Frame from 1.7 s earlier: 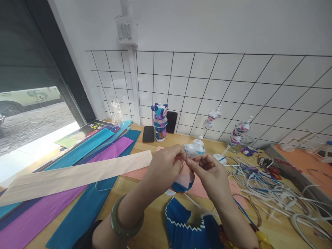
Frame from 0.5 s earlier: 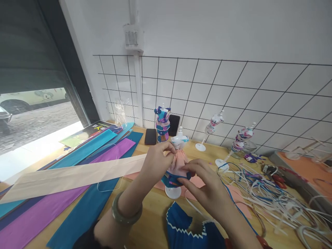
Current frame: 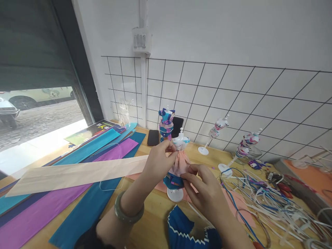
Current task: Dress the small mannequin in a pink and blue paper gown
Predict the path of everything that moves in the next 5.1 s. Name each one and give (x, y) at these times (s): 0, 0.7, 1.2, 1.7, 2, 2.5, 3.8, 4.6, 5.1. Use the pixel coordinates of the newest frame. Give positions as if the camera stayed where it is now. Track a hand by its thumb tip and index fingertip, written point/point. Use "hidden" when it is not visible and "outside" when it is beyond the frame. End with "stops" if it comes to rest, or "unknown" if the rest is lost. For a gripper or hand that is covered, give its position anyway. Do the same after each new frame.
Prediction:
small mannequin in pink and blue paper skirt: (179, 165) (190, 179) (190, 182) (196, 182) (194, 182) (192, 182) (193, 182) (187, 183) (187, 183)
blue pleated paper with white trim: (191, 237) (191, 237) (191, 237) (191, 237) (191, 237) (191, 237) (184, 243) hidden outside
left hand: (175, 152)/(177, 153) (186, 165)/(192, 168) (187, 165)/(189, 161) (196, 165)/(194, 150) (196, 163)/(196, 153) (194, 161)/(195, 155) (194, 182)/(191, 147) outside outside
right hand: (189, 178)/(181, 178) (196, 167)/(197, 167) (196, 168)/(197, 172) (202, 170)/(197, 167) (201, 171)/(197, 168) (198, 170)/(194, 170) (187, 244)/(184, 242) outside outside

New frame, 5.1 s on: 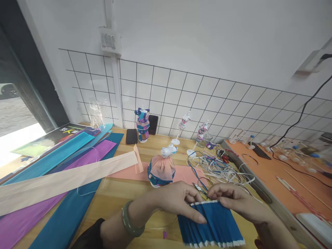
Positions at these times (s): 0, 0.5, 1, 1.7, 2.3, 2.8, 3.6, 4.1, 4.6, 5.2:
blue pleated paper with white trim: (212, 223) (197, 218) (195, 217) (195, 220) (196, 217) (202, 214) (204, 194) (204, 194) (203, 195) (201, 195)
left hand: (210, 240)/(204, 216) (195, 213)/(190, 210) (189, 207)/(188, 209) (189, 207)/(187, 212) (190, 204)/(190, 207) (194, 202)/(195, 197) (202, 187)/(195, 195) (204, 189)/(195, 195) unknown
right hand: (217, 201)/(208, 200) (202, 211)/(193, 197) (198, 208)/(188, 195) (196, 204)/(189, 195) (193, 202)/(188, 192) (197, 195)/(191, 185) (211, 179)/(210, 172) (211, 178)/(212, 173) (211, 182)/(210, 177) (206, 192)/(205, 183)

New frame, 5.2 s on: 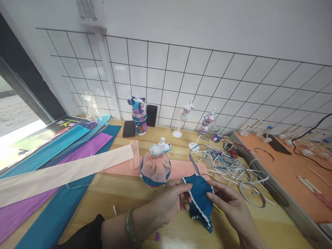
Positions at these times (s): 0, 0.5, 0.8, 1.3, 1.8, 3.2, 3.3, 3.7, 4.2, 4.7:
blue pleated paper with white trim: (200, 199) (200, 201) (200, 202) (200, 204) (200, 204) (202, 202) (202, 201) (204, 202) (203, 206) (204, 207)
left hand: (194, 184)/(192, 190) (197, 189)/(196, 193) (198, 190)/(197, 194) (200, 196)/(199, 199) (202, 196)/(199, 201) (200, 189)/(191, 197) (200, 189)/(190, 197) (201, 192)/(190, 194) (193, 198)/(196, 193) (196, 195)/(195, 189)
right hand: (207, 194)/(206, 183) (207, 199)/(207, 193) (206, 202)/(206, 200) (206, 200)/(206, 197) (205, 200)/(206, 201) (207, 196)/(206, 193) (207, 195)/(206, 192) (208, 191)/(207, 193) (204, 195)/(205, 198) (208, 197)/(208, 198)

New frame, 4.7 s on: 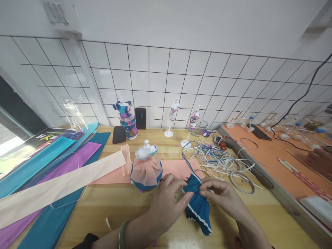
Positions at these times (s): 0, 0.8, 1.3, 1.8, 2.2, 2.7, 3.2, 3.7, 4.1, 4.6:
small mannequin in pink and blue paper skirt: (146, 169) (146, 169) (146, 169) (146, 169) (146, 169) (146, 169) (150, 167) (163, 176) (166, 177) (166, 179)
blue pleated paper with white trim: (198, 203) (204, 237) (199, 242) (199, 240) (196, 238) (197, 230) (176, 205) (181, 198) (185, 193) (190, 197)
left hand: (189, 193)/(189, 187) (196, 237)/(190, 214) (182, 234)/(182, 226) (182, 229)/(177, 190) (178, 215)/(174, 190) (153, 207)/(155, 199) (154, 158)/(150, 144) (170, 158)/(167, 139) (173, 164)/(171, 141) (173, 167)/(173, 142)
right hand: (201, 193)/(201, 194) (198, 215)/(195, 202) (184, 216)/(178, 198) (176, 221)/(171, 203) (178, 205)/(176, 203) (181, 193)/(180, 192) (166, 171)/(164, 167) (175, 163)/(172, 157) (181, 161)/(180, 151) (186, 166)/(184, 156)

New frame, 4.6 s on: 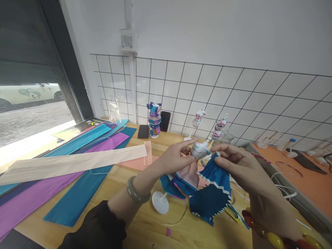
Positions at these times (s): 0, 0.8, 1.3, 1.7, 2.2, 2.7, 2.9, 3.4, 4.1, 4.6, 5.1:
blue pleated paper with white trim: (213, 187) (207, 185) (206, 185) (206, 185) (207, 185) (210, 184) (211, 185) (213, 183) (209, 181) (209, 177) (209, 177)
left hand: (197, 159)/(198, 139) (197, 158)/(203, 150) (199, 160)/(198, 150) (198, 159)/(199, 149) (197, 156)/(199, 149) (199, 155)/(201, 147) (200, 155)/(201, 147) (200, 155)/(202, 147) (198, 154)/(200, 146) (196, 152)/(199, 143) (196, 153)/(198, 143)
right hand: (212, 157)/(209, 151) (204, 153)/(204, 147) (202, 152)/(202, 148) (202, 153)/(202, 148) (202, 154)/(201, 146) (204, 154)/(203, 140) (205, 154)/(204, 140) (205, 154)/(205, 137) (206, 156)/(204, 140) (207, 155)/(207, 137) (205, 155)/(205, 137)

